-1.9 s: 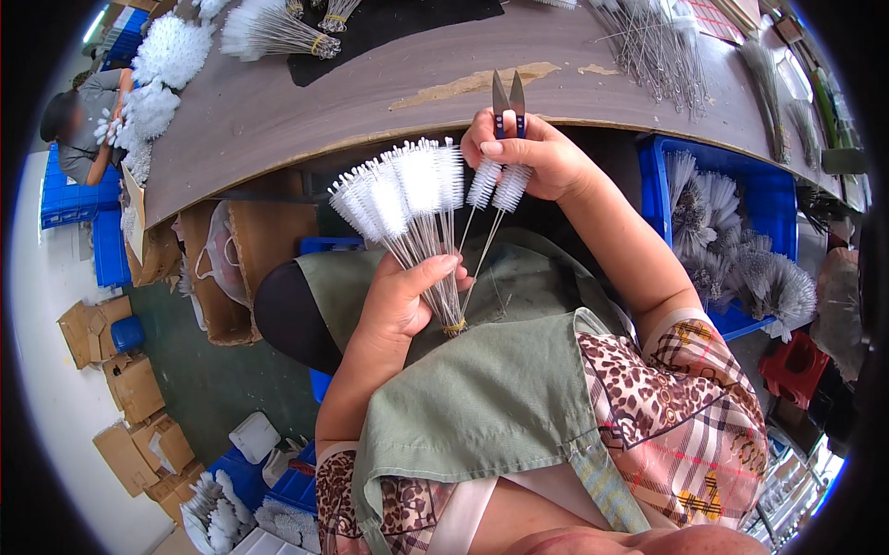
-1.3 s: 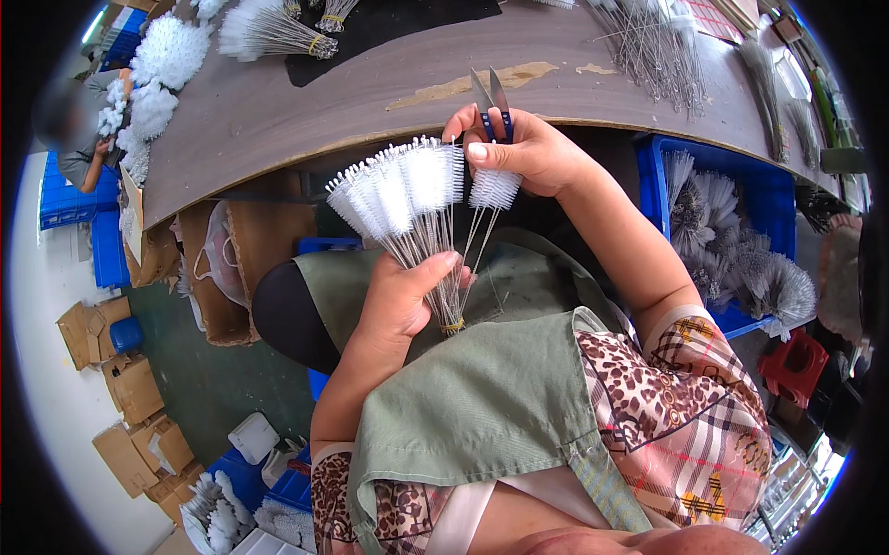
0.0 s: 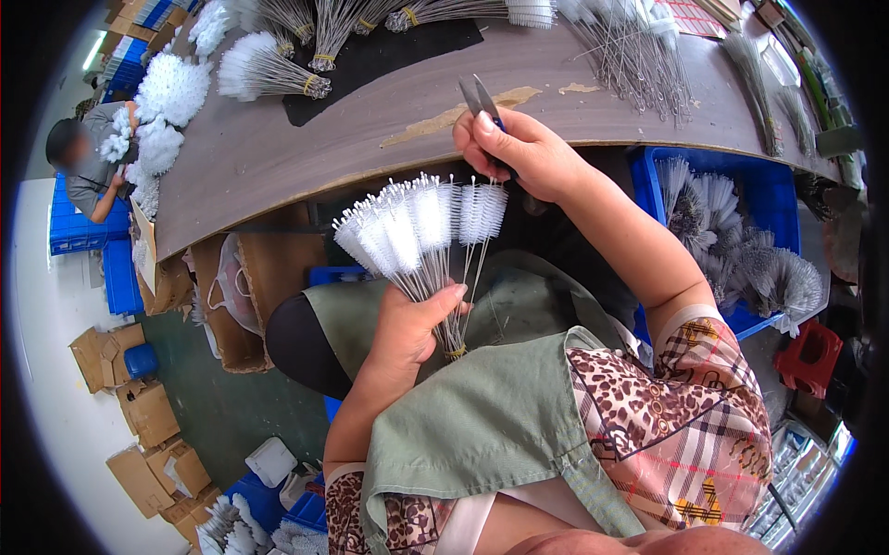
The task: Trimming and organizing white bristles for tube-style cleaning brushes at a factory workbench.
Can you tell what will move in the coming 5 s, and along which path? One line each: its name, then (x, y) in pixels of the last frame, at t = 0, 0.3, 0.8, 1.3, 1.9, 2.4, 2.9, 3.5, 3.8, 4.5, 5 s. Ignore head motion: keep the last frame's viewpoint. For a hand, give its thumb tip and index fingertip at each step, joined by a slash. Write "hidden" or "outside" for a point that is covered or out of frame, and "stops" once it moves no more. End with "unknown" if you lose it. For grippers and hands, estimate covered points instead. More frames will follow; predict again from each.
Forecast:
bundle of white tube brushes: (424, 247) (394, 248) (389, 251) (388, 247) (392, 250) (394, 250) (425, 254) (426, 254) (429, 252) (426, 255) (426, 261)
blue-handled thread snips: (486, 117) (516, 170) (478, 241) (476, 237) (258, 453) (231, 445) (453, 138) (466, 153) (459, 161) (460, 146) (481, 150)
left hand: (454, 288)/(447, 275) (444, 278)/(433, 266) (441, 281)/(414, 249) (441, 282)/(420, 258) (429, 282)/(417, 271) (435, 287)/(426, 277) (454, 289)/(448, 271) (446, 285)/(450, 273) (449, 289)/(451, 273) (447, 291)/(444, 275) (445, 296)/(441, 282)
right hand: (476, 115)/(463, 151) (527, 156)/(489, 195) (491, 222)/(477, 275) (488, 221)/(486, 274) (344, 474)/(371, 428) (309, 419)/(350, 360) (444, 198)/(447, 178) (450, 202)/(458, 184) (448, 205)/(464, 187) (453, 199)/(440, 184) (471, 203)/(454, 190)

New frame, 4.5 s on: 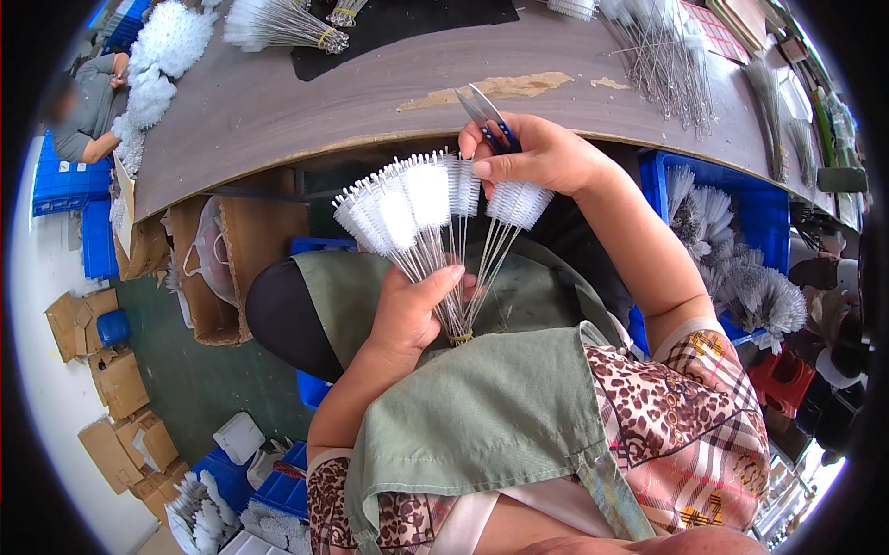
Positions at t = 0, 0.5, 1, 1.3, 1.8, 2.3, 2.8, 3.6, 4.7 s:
bundle of white tube brushes: (436, 232) (437, 238) (439, 237) (436, 241) (435, 237) (443, 236) (438, 243) (435, 243) (410, 227)
blue-handled thread snips: (490, 121) (514, 127) (511, 138) (515, 134) (516, 138) (486, 112) (504, 130) (471, 130) (471, 267)
left hand: (453, 272)/(450, 254) (451, 277)/(446, 262) (453, 279)/(448, 263) (449, 284)/(438, 258) (449, 280)/(443, 267) (457, 275)/(454, 258) (455, 280)/(449, 257) (434, 275)/(429, 256) (430, 266)/(427, 251)
right hand: (476, 175)/(461, 157) (496, 182)/(478, 166) (493, 196)/(480, 170) (497, 207)/(478, 161) (489, 164)/(487, 164) (461, 167)/(464, 148) (483, 175)/(470, 159) (451, 158)/(441, 160) (478, 252)/(453, 300)

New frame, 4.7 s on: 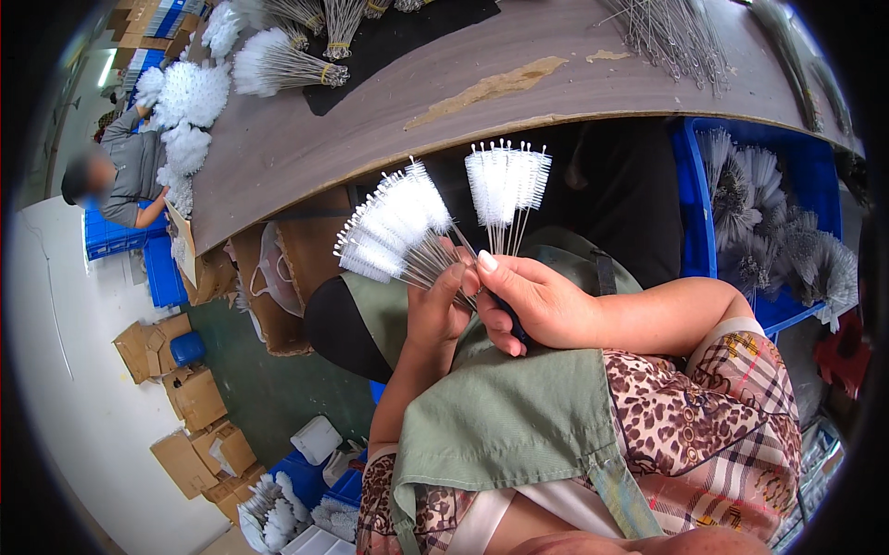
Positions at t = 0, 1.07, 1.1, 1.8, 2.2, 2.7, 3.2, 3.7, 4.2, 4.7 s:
bundle of white tube brushes: (436, 236) (471, 236) stops
blue-handled thread snips: (483, 271) (461, 119) (461, 130) (482, 141) (475, 144) (494, 142) (500, 150) (494, 136) (474, 135) (493, 138)
left hand: (458, 270)/(455, 257) (479, 270)/(476, 245) (481, 269)/(478, 242) (478, 273)/(477, 257) (479, 272)/(480, 259) (477, 272)/(475, 251) (481, 274)/(480, 259) (474, 270)/(473, 254) (482, 267)/(484, 256) (483, 267)/(483, 253)
right hand: (486, 256)/(471, 303) (460, 165)/(472, 127) (463, 169)/(470, 137) (485, 190)/(495, 172) (482, 184)/(488, 176) (492, 191)/(476, 177) (498, 199)/(491, 185) (491, 185)/(477, 168) (469, 162)/(472, 168) (492, 195)/(483, 177)

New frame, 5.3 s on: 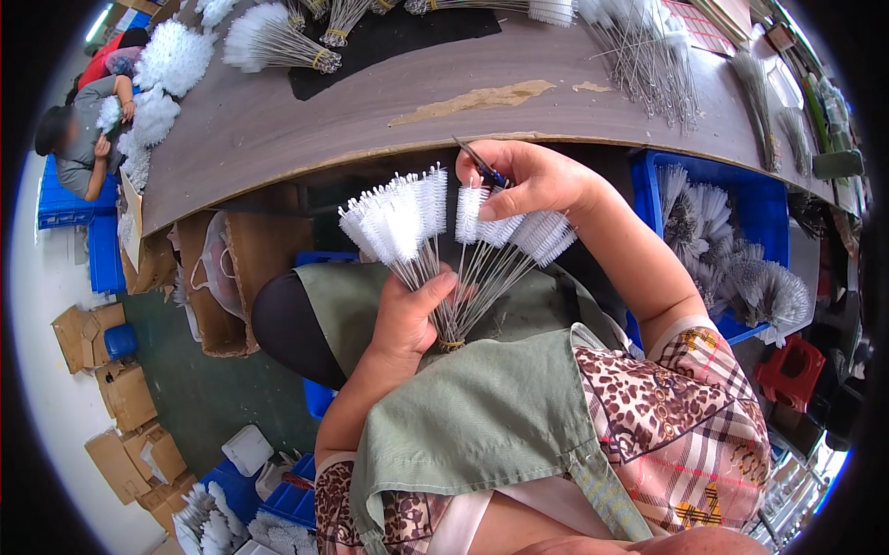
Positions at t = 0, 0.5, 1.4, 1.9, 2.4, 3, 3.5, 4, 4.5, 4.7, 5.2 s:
blue-handled thread snips: (483, 166) (489, 123) (495, 133) (498, 148) (487, 138) (484, 126) (493, 247) stops
left hand: (448, 277)/(442, 262) (454, 278)/(449, 269) (445, 269)/(446, 259) (467, 276)/(457, 254) (469, 274)/(461, 257) (451, 272)/(447, 259) stops
right hand: (482, 219)/(473, 191) (482, 114)/(458, 142) (483, 205)/(467, 171) (488, 197)/(471, 178) (473, 190)/(474, 180) (470, 156)/(454, 164) (499, 265)/(517, 268) (500, 257)/(517, 262) stops

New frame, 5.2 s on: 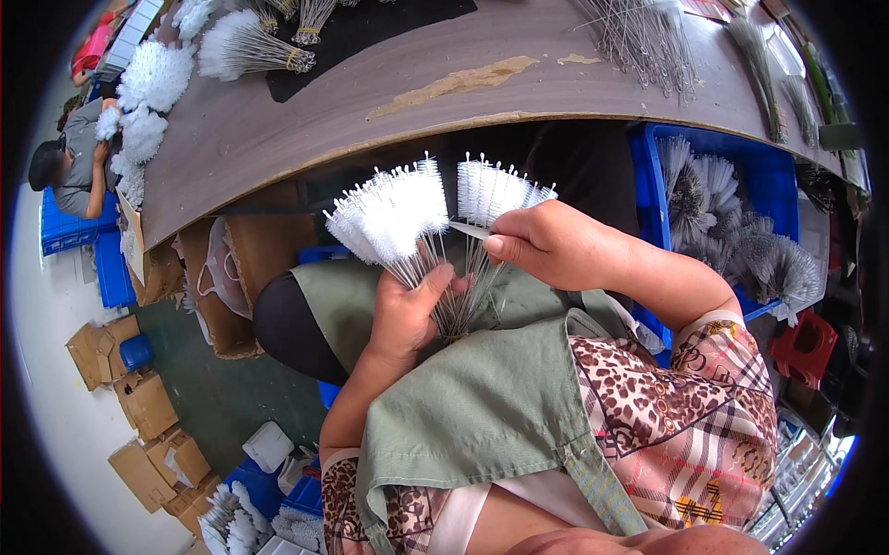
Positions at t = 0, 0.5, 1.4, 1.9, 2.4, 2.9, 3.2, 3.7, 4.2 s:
bundle of white tube brushes: (428, 229) (428, 229) (442, 239) (441, 236) (445, 237) (446, 236) (442, 234) (441, 224) (436, 216)
blue-handled thread snips: (481, 233) (481, 233) (457, 137) (459, 120) (473, 127) (480, 118) (509, 133) hidden hidden
left hand: (444, 268)/(440, 257) (444, 268)/(440, 258) (450, 264)/(444, 252) (445, 261)/(443, 251) (449, 267)/(443, 252) (447, 264)/(442, 252) (451, 267)/(446, 251) (436, 269)/(420, 236) (411, 262)/(407, 236)
right hand: (488, 248)/(507, 253) (489, 247)/(503, 254) (444, 186)/(440, 172) (455, 175)/(456, 168) (458, 188)/(463, 174) (465, 176)/(459, 155) (493, 175)/(483, 161) (515, 113)/(519, 125) (499, 178)/(554, 149)

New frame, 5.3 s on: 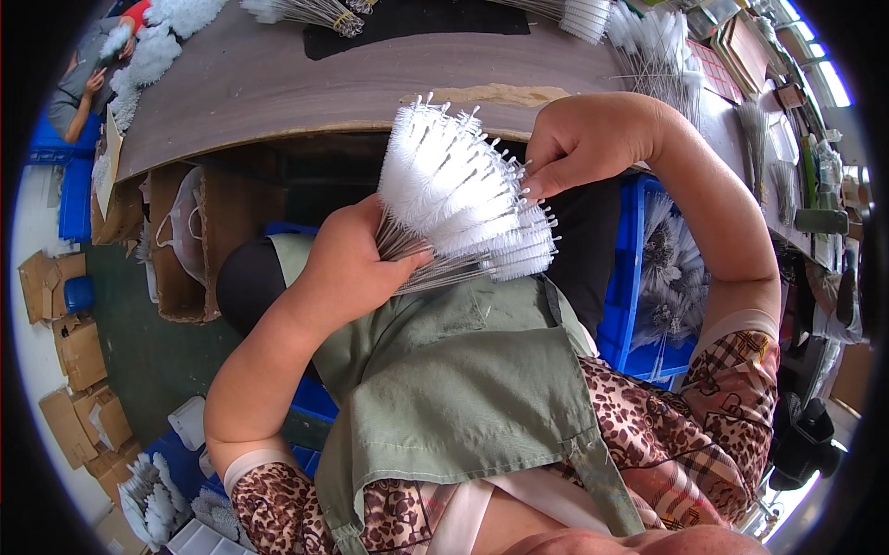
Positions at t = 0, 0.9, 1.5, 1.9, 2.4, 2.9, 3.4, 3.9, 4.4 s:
bundle of white tube brushes: (456, 205) (457, 237) (456, 244) (464, 252) (474, 245) (455, 239) (455, 239) (428, 226) (430, 228)
blue-handled thread snips: hidden (494, 135) (506, 141) (535, 159) (492, 135) (492, 125) (481, 129) (504, 224) (473, 230)
left hand: (413, 252)/(417, 223) (441, 266)/(432, 250) (438, 261)/(432, 247) (445, 270)/(439, 258) (454, 264)/(459, 256) (435, 255)/(440, 239) (437, 256)/(437, 244) (426, 250)/(420, 236) (427, 253)/(424, 236)
right hand: (529, 196)/(550, 194) (473, 179)/(463, 165) (484, 191)/(474, 171) (526, 200)/(510, 189) (471, 177)/(466, 159) (479, 180)/(464, 151) (476, 161)/(456, 158) (511, 222)/(490, 237) (479, 249)/(495, 262)

